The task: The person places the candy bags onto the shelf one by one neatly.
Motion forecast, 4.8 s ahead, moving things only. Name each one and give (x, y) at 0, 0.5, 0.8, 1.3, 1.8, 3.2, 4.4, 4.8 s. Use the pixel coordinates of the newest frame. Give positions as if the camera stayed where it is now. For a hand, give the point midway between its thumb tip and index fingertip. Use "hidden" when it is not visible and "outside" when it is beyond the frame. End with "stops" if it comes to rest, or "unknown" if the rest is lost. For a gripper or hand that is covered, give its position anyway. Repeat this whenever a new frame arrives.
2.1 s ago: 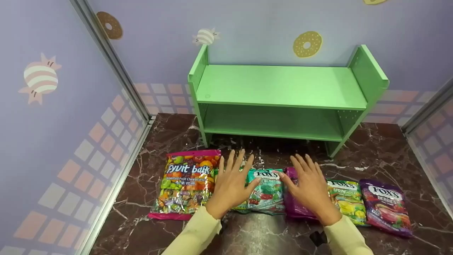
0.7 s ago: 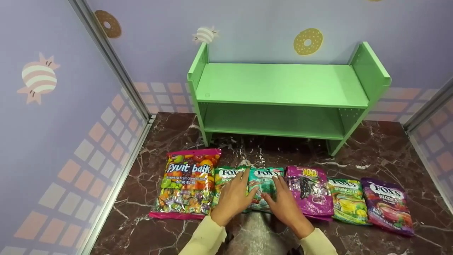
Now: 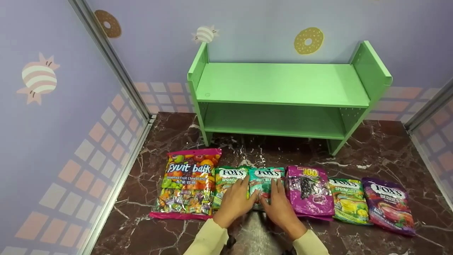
teal Fox's Mint Blossom candy bags: (265, 188) (265, 188) (265, 187) (264, 186) (264, 186) (259, 187) (257, 185) (257, 182)

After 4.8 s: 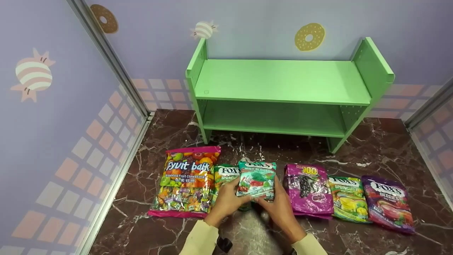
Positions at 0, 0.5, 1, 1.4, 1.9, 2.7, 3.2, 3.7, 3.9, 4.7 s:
teal Fox's Mint Blossom candy bags: (256, 181) (258, 176) (261, 167) (263, 160) (266, 150) (270, 132) (273, 123) (275, 113) (276, 108) (280, 98)
left hand: (246, 181) (246, 178) (248, 171) (249, 164) (252, 155) (255, 138) (258, 128) (261, 117) (263, 112) (265, 102)
right hand: (264, 182) (266, 178) (270, 171) (272, 164) (275, 155) (280, 139) (283, 128) (282, 116) (284, 111) (286, 100)

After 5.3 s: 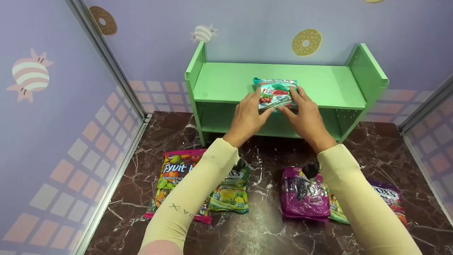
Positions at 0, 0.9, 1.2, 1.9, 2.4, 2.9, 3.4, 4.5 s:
teal Fox's Mint Blossom candy bags: (276, 94) (276, 87) (276, 86) (276, 85) (281, 86) (292, 86) (304, 87) (325, 87)
left hand: (265, 95) (265, 91) (263, 92) (264, 91) (270, 91) (281, 93) (294, 94) (314, 98)
right hand: (283, 95) (278, 90) (277, 90) (281, 91) (288, 92) (300, 93) (312, 94) (332, 93)

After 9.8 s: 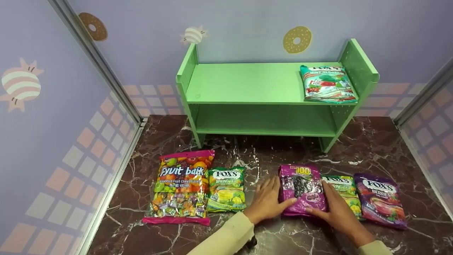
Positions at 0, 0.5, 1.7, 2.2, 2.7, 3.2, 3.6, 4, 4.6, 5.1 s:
purple Lot 100 candy bags: (302, 189) (303, 189) (303, 189) (302, 188) (300, 184) (298, 181) (296, 178) (295, 175) (293, 169) (291, 164)
left hand: (284, 183) (285, 193) (285, 192) (285, 191) (283, 189) (280, 186) (278, 183) (277, 181) (275, 176) (272, 172)
right hand: (312, 191) (312, 197) (311, 193) (310, 191) (309, 188) (309, 186) (307, 183) (307, 181) (306, 176) (304, 171)

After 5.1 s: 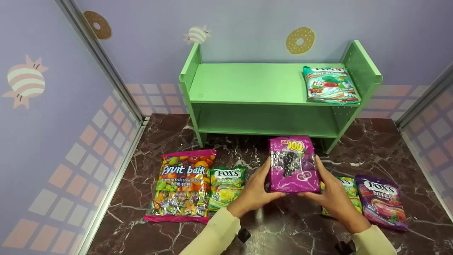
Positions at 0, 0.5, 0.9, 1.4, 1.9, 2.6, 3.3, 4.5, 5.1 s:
purple Lot 100 candy bags: (293, 164) (291, 160) (290, 154) (289, 147) (288, 137) (285, 122) (284, 111) (285, 95) (285, 89)
left hand: (274, 172) (271, 167) (270, 162) (267, 156) (267, 148) (263, 131) (263, 119) (266, 97) (266, 89)
right hand: (306, 171) (305, 167) (304, 161) (304, 157) (304, 148) (299, 131) (298, 119) (295, 98) (292, 92)

